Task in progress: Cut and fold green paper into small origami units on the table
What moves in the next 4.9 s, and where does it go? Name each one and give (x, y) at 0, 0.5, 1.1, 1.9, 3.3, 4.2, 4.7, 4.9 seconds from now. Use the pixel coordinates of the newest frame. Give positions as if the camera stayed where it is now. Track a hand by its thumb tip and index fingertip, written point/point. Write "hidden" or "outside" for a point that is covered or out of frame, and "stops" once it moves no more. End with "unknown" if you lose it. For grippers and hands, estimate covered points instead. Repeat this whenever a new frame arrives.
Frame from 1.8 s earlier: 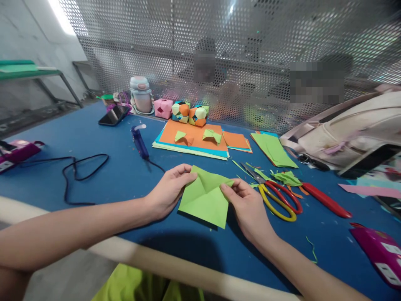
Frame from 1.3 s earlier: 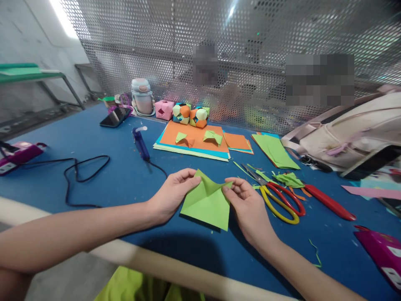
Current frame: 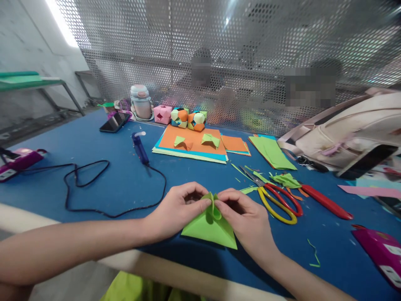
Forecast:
green origami paper square: (211, 222) (213, 221) (209, 221) (206, 215) (207, 221) (201, 222) (205, 221) (206, 219)
left hand: (212, 201)/(210, 204) (214, 204)/(211, 210) (209, 206)/(209, 209) (200, 206)/(201, 207) (200, 205)/(208, 209) (206, 212)/(206, 210) (205, 207)/(207, 209) (204, 204)/(205, 207)
right hand: (215, 201)/(215, 207) (213, 198)/(210, 204) (214, 201)/(210, 205) (211, 205)/(207, 199) (218, 209)/(208, 211) (216, 220)/(203, 213) (209, 208)/(209, 211) (210, 209)/(205, 208)

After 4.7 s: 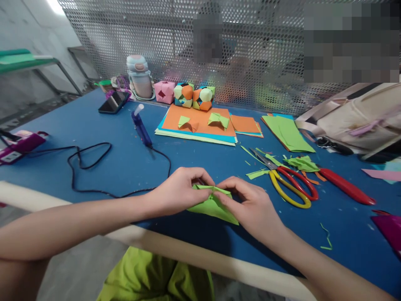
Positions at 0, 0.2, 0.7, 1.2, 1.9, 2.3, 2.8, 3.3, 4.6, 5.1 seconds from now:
left hand: (212, 190)/(214, 192) (211, 187)/(212, 190) (206, 185)/(211, 188) (210, 187)/(214, 189) (208, 188)/(211, 190) (203, 195)/(207, 197) (210, 188)/(215, 195) (210, 183)/(213, 190) (212, 188)/(214, 196) (213, 186)/(210, 191)
right hand: (216, 190)/(216, 194) (218, 192)/(212, 191) (221, 191)/(206, 184) (221, 190)/(209, 186) (222, 190)/(214, 194) (219, 193)/(211, 198) (222, 191)/(213, 194) (220, 187)/(214, 189) (220, 188)/(217, 196) (221, 185)/(214, 181)

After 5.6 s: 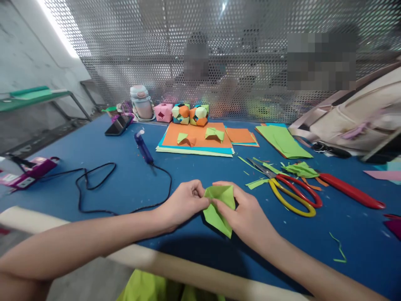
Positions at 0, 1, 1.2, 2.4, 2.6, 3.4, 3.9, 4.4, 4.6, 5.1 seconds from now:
green origami paper square: (218, 209) (218, 205) (216, 208) (213, 208) (215, 213) (212, 214) (217, 216) (217, 218) (216, 220) (219, 218)
left hand: (213, 201)/(202, 199) (209, 194)/(202, 202) (208, 195)/(203, 202) (203, 195)/(198, 202) (207, 200)/(199, 205) (203, 197)/(202, 203) (205, 201)/(208, 207) (205, 202)/(208, 209) (206, 203)/(207, 210) (210, 205)/(212, 208)
right hand: (217, 198)/(212, 187) (222, 195)/(223, 197) (223, 194)/(221, 199) (218, 199)/(215, 195) (221, 194)/(223, 202) (225, 208)/(207, 201) (219, 200)/(213, 195) (221, 201)/(212, 198) stops

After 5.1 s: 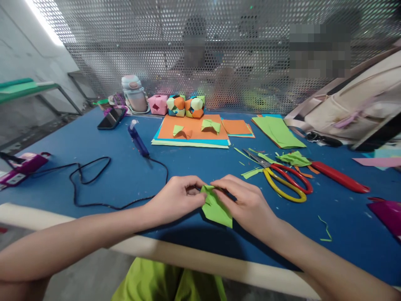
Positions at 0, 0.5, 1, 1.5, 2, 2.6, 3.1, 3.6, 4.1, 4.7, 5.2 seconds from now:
green origami paper square: (215, 207) (213, 207) (212, 208) (215, 204) (215, 203) (216, 202) (214, 188) (211, 192) (209, 191) (211, 197) (208, 196)
left hand: (205, 195)/(208, 197) (204, 191)/(205, 199) (205, 191)/(208, 196) (204, 188)/(206, 194) (202, 189)/(199, 200) (207, 197)/(211, 195) (212, 187)/(206, 182) (220, 193)/(215, 193) (209, 181)/(206, 192) (207, 184)/(213, 186) (206, 181)/(212, 185)
right hand: (217, 190)/(208, 190) (217, 189)/(210, 191) (214, 194)/(208, 191) (215, 192)/(210, 186) (219, 190)/(211, 193) (216, 198)/(208, 187) (218, 187)/(215, 168) (216, 185)/(213, 185) (213, 187)/(217, 190) (221, 185)/(213, 188) (221, 190)/(207, 188)

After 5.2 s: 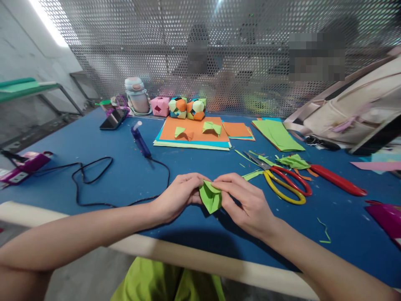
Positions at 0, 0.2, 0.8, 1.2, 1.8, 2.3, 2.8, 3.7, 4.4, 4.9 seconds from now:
green origami paper square: (211, 196) (210, 196) (215, 199) (211, 197) (209, 195) (204, 183) (205, 184) (206, 183) (202, 180) (207, 180)
left hand: (208, 181)/(214, 186) (215, 184)/(214, 186) (220, 190)/(217, 191) (212, 185)/(210, 192) (210, 183)/(209, 189) (201, 174)/(206, 180) (203, 172)/(205, 180) (206, 179)/(204, 181) (197, 177)/(198, 177) (201, 175)/(206, 179)
right hand: (224, 191)/(209, 189) (222, 190)/(210, 189) (221, 186)/(213, 187) (223, 192)/(206, 186) (221, 192)/(206, 185) (209, 179)/(206, 179) (208, 177)/(206, 180) (209, 177)/(209, 180) (207, 181)/(207, 177) (211, 177)/(210, 176)

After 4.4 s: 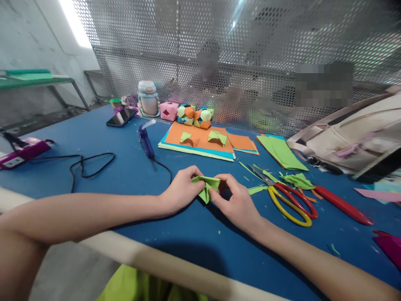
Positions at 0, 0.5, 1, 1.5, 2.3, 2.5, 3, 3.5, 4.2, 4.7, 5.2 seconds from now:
green origami paper square: (206, 187) (211, 188) (210, 189) (211, 194) (211, 193) (210, 192) (208, 190) (210, 191) (209, 187) (206, 193) (205, 191)
left hand: (201, 183)/(202, 184) (206, 182)/(211, 187) (210, 186)/(206, 189) (212, 191)/(202, 192) (213, 191)/(213, 196) (213, 181)/(209, 195) (206, 179)/(202, 192) (207, 183)/(206, 192) (206, 185)/(205, 190) (209, 190)/(208, 192) (202, 191)/(205, 192)
right hand: (212, 188)/(212, 185) (215, 185)/(215, 185) (214, 187)/(213, 184) (213, 186)/(214, 190) (216, 184)/(215, 193) (216, 184)/(215, 192) (214, 186)/(219, 199) (210, 189)/(221, 201) (213, 187)/(213, 192) (212, 189)/(218, 201) (212, 191)/(219, 205)

